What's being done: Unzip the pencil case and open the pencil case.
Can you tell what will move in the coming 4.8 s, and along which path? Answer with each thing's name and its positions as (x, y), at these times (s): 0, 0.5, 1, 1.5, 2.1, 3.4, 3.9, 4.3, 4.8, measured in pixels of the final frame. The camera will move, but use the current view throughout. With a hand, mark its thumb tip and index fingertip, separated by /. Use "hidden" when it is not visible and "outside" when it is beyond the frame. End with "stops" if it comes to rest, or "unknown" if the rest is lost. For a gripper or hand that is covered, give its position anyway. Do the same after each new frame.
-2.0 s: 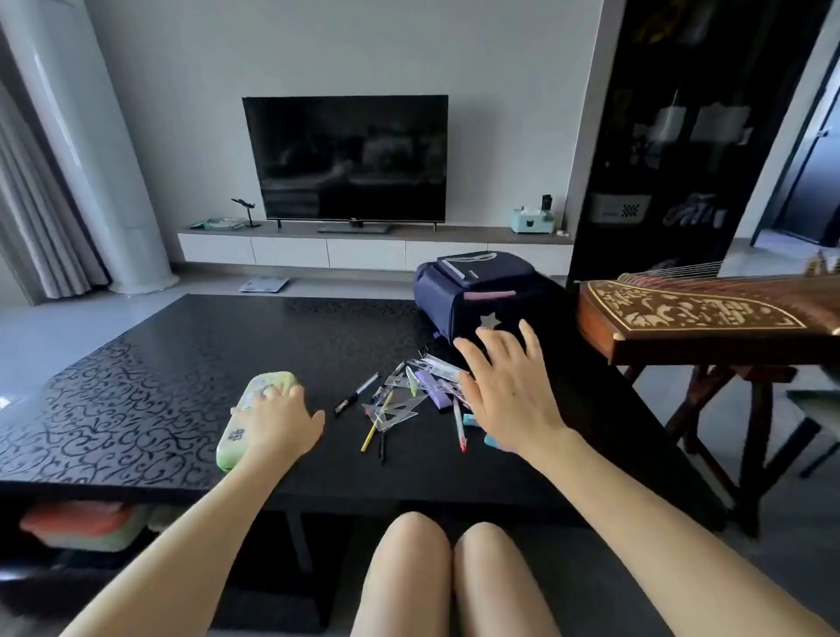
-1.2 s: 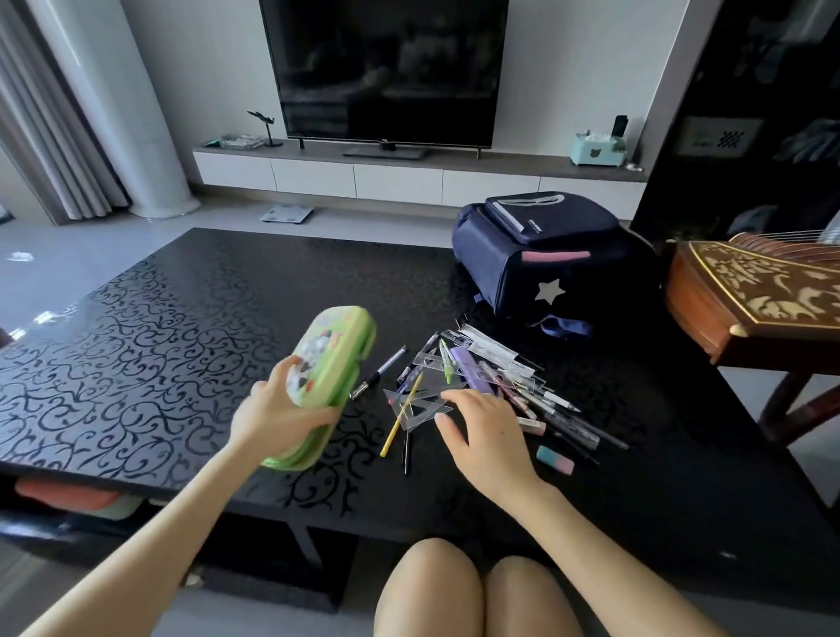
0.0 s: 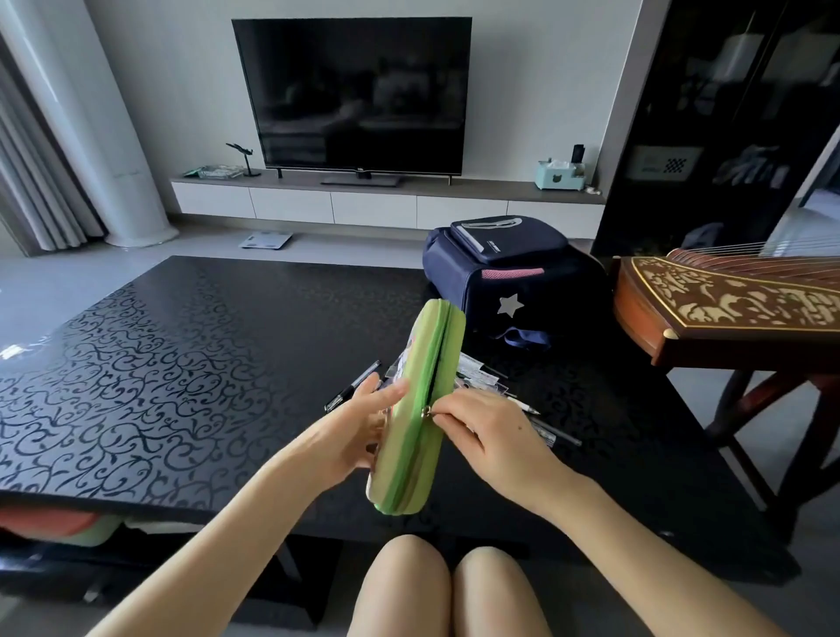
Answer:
green panda pencil case: (417, 407) (374, 380) (379, 382) (419, 402) (440, 492) (436, 507) (436, 507) (444, 499) (441, 464)
clear stencil ruler: hidden hidden hidden hidden (462, 382) (448, 371) stops
clear set square: (389, 417) (389, 417) (389, 417) (389, 417) (389, 417) (388, 382) (375, 370) stops
pink and blue eraser: (518, 456) (518, 456) (518, 456) (518, 456) (518, 456) (518, 456) (521, 433) (528, 428) (527, 422)
left hand: (415, 390)/(392, 371) (379, 333)/(381, 375) (385, 339)/(382, 374) (441, 393)/(405, 340) (444, 498)/(474, 438) (361, 391)/(381, 367) (401, 441)/(387, 440) (378, 518)/(433, 450) (388, 394)/(392, 398)
right hand: (433, 411)/(428, 415) (466, 444)/(461, 457) (454, 442)/(459, 442) (428, 421)/(450, 374) (530, 491)/(526, 493) (500, 400)/(500, 392) (513, 439)/(516, 427) (525, 426)/(524, 408) (509, 375)/(514, 392)

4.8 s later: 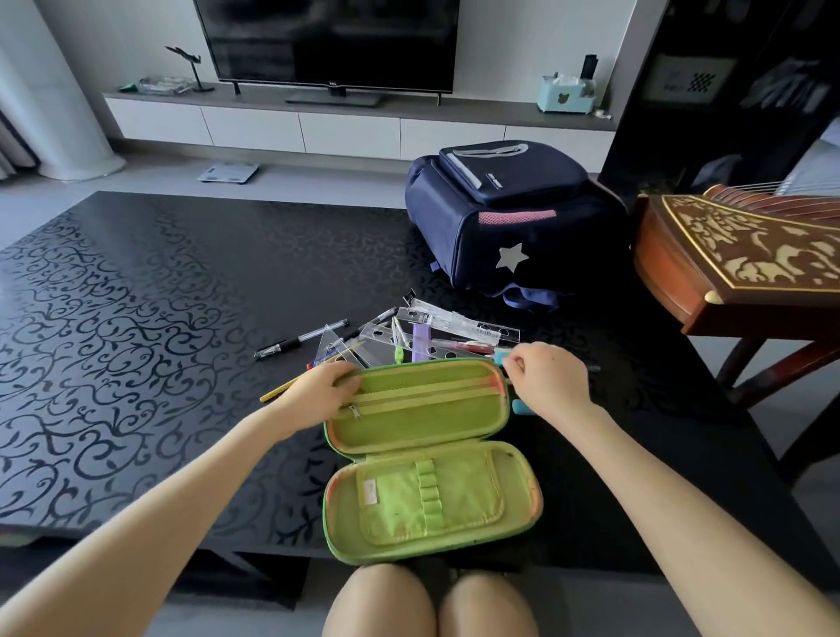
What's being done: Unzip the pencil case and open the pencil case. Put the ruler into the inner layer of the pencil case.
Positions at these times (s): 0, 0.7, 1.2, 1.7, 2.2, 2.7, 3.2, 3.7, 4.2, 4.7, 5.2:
clear stencil ruler: (440, 345) (430, 312) (435, 327) (383, 298) (471, 371) (503, 391) (410, 505) (417, 512) (426, 512) stops
clear set square: (333, 348) (339, 349) (342, 349) (395, 388) (489, 453) (530, 469) (452, 488) (446, 494) (467, 498) stops
left hand: (359, 377)/(365, 379) (369, 352)/(373, 355) (347, 362)/(328, 315) (381, 383)/(369, 365) (381, 502)/(402, 453) (374, 468)/(368, 475) (384, 414)/(374, 427) (383, 425)/(382, 430) (385, 392)/(383, 393) (369, 339)/(364, 320) (371, 343)/(370, 335)
right hand: (512, 352)/(516, 371) (486, 337)/(479, 347) (486, 349)/(480, 359) (420, 366)/(412, 366) (505, 437)/(501, 433) (545, 456)/(538, 449) (501, 520)/(480, 522) (466, 496)/(445, 481) (493, 336)/(502, 314) (493, 345)/(490, 336) (490, 327)/(485, 324)

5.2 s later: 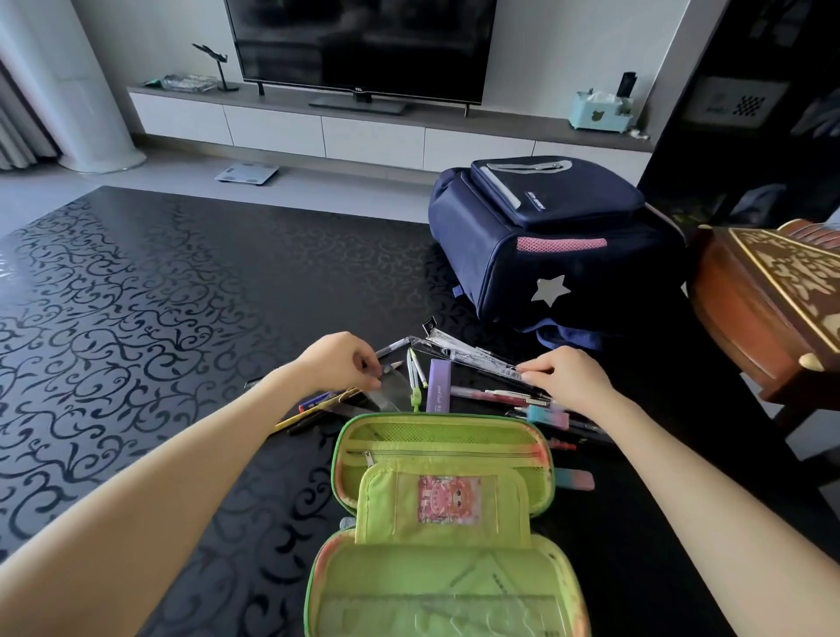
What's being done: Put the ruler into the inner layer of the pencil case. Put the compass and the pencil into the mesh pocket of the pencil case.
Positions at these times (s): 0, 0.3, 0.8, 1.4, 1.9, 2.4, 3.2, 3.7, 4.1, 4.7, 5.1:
clear patterned ruler: (475, 364) (480, 354) (446, 447) (451, 631) outside outside outside outside outside hidden hidden
clear protractor: (387, 390) (370, 379) (352, 370) (417, 614) (412, 608) (402, 604) (402, 604) (402, 604) (402, 604) hidden hidden
clear narrow set square: (348, 410) (348, 410) (348, 410) (348, 410) (348, 410) (327, 429) (328, 391) (426, 612) (415, 613) hidden hidden
left hand: (381, 383)/(379, 372) (367, 384)/(365, 384) (332, 371)/(330, 375) (380, 595)/(383, 585) (350, 615)/(366, 628) (319, 446)/(308, 437) (304, 416)/(299, 407) (389, 632)/(418, 600) (343, 478)/(355, 471) (394, 411)/(401, 400) (378, 405)/(387, 405)
right hand: (522, 371)/(515, 367) (538, 369)/(527, 364) (538, 458)/(524, 453) (537, 598)/(525, 585) outside (489, 536)/(484, 555) (522, 539)/(508, 545) (525, 527)/(510, 503) (477, 532)/(468, 477) (489, 372)/(493, 358) (475, 371)/(485, 364)

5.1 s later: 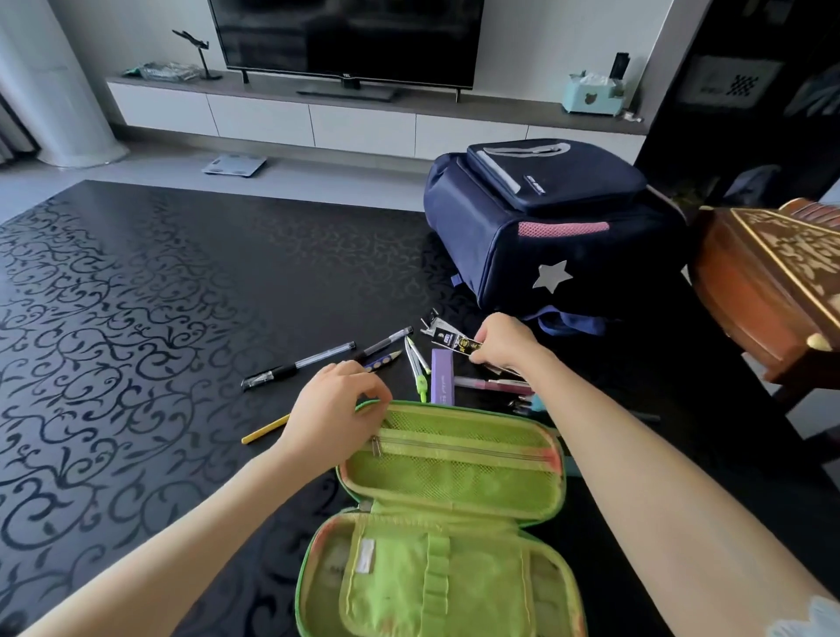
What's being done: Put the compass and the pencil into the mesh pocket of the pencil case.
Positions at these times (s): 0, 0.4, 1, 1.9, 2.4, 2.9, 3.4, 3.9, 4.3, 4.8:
black and white refill packets: (470, 345) (490, 346) (470, 459) (469, 486) (471, 489) (485, 505) (480, 493) (469, 497) (462, 375) (409, 437)
left hand: (382, 398)/(390, 398) (390, 444)/(397, 434) (357, 444)/(363, 439) (380, 407)/(378, 388) (358, 402)/(370, 390) (350, 403)/(364, 389) (339, 415)/(347, 396) (387, 484)/(376, 464) (382, 472)/(374, 464) (377, 467)/(379, 466)
right hand: (478, 360)/(488, 353) (497, 354)/(517, 354) (474, 452)/(476, 445) (438, 437)/(456, 448) (435, 440)/(445, 452) (436, 448)/(445, 458) (498, 451)/(507, 446) (493, 498)/(498, 490) (461, 393)/(463, 390) (416, 450)/(423, 439)

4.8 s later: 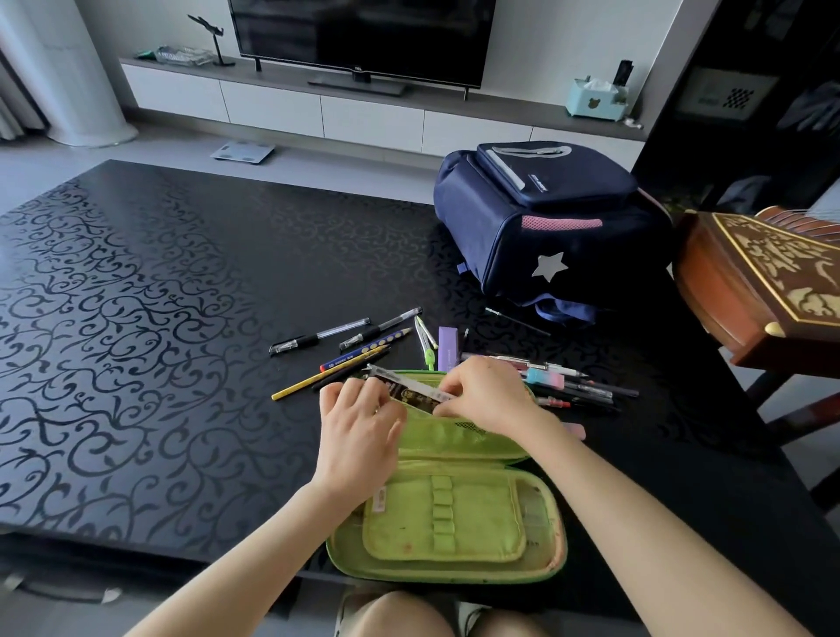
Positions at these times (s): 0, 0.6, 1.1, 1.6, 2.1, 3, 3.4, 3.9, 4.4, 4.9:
black and white refill packets: (423, 394) (447, 440) stops
left hand: (391, 422)/(394, 420) (403, 413)/(405, 416) (396, 376)/(401, 384) (393, 389)/(399, 390) (406, 424)/(406, 421) (413, 416)/(411, 418) (424, 415)/(425, 423) (418, 426)/(422, 422) (405, 421)/(412, 418) (403, 400)/(400, 415)
right hand: (426, 408)/(432, 400) (467, 384)/(450, 390) (472, 344)/(463, 344) (542, 330)/(531, 327) (520, 330)/(521, 335) (528, 344)/(530, 358) (547, 381)/(542, 372) (517, 383)/(508, 377) (452, 358)/(460, 372) (418, 346)/(434, 336)

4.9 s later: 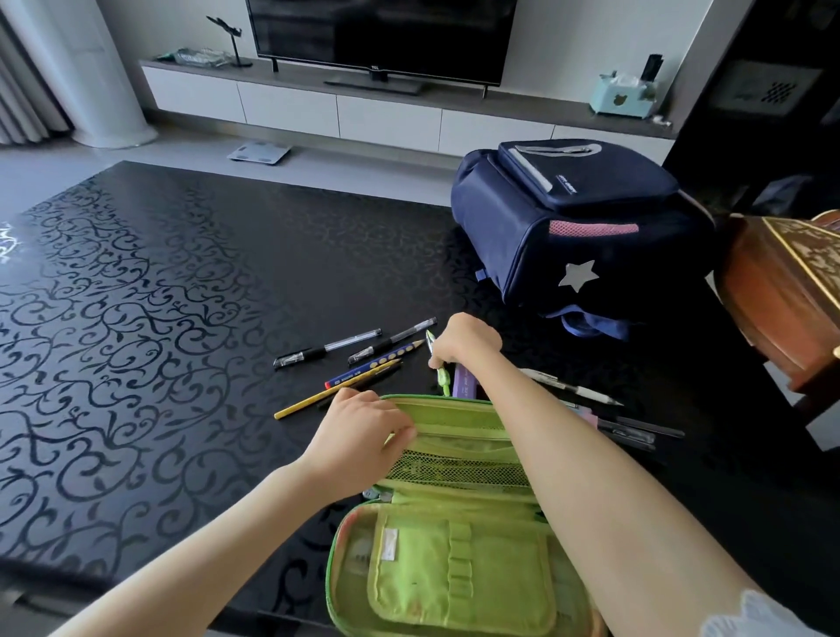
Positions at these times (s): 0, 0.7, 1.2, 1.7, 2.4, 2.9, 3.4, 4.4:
green and silver compass: (438, 363) (470, 444) hidden hidden hidden hidden hidden hidden
purple pencil lead box: (465, 380) (465, 380) (465, 380) (470, 369) (489, 328) (446, 427) (471, 443) (486, 437)
left hand: (416, 426)/(412, 441) (423, 417)/(404, 437) (455, 453)/(442, 436) (448, 410)/(435, 419) (420, 404)/(423, 410) (423, 409)/(412, 418) (441, 440)/(436, 418) (454, 444)/(441, 423)
right hand: (433, 361)/(450, 350) (465, 435)/(456, 436) (539, 383)/(547, 417) (457, 379)/(495, 379) (485, 355)/(505, 351) (475, 435)/(471, 437) (505, 448)/(518, 440) (513, 449)/(521, 437)

